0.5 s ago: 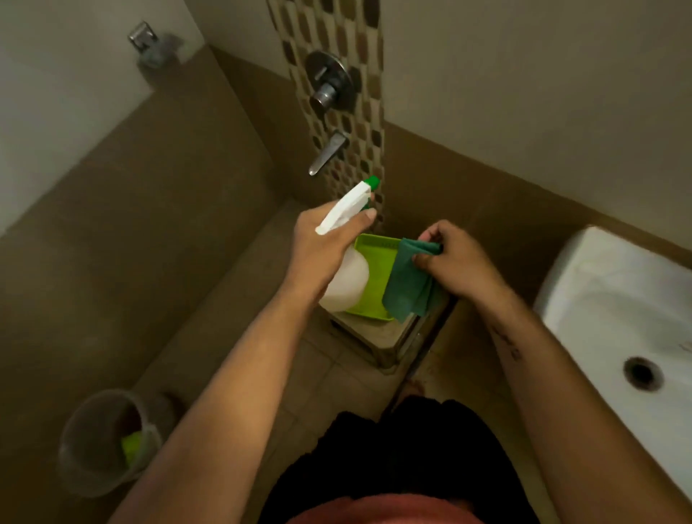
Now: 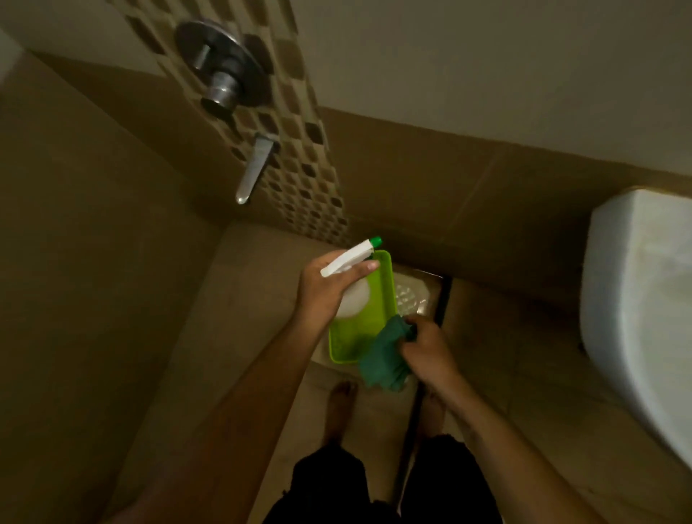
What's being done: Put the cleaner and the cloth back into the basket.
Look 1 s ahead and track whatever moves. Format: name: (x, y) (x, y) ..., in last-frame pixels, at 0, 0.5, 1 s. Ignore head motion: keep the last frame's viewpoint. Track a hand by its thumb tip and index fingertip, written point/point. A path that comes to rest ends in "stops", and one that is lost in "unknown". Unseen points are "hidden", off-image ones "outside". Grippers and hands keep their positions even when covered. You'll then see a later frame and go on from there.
white spray bottle with green nozzle: (351, 281) (364, 272) (353, 275)
green cleaning cloth: (386, 354) (357, 329) (354, 324)
right hand: (398, 344)/(396, 324) (373, 326)/(374, 314) (368, 323)/(369, 311)

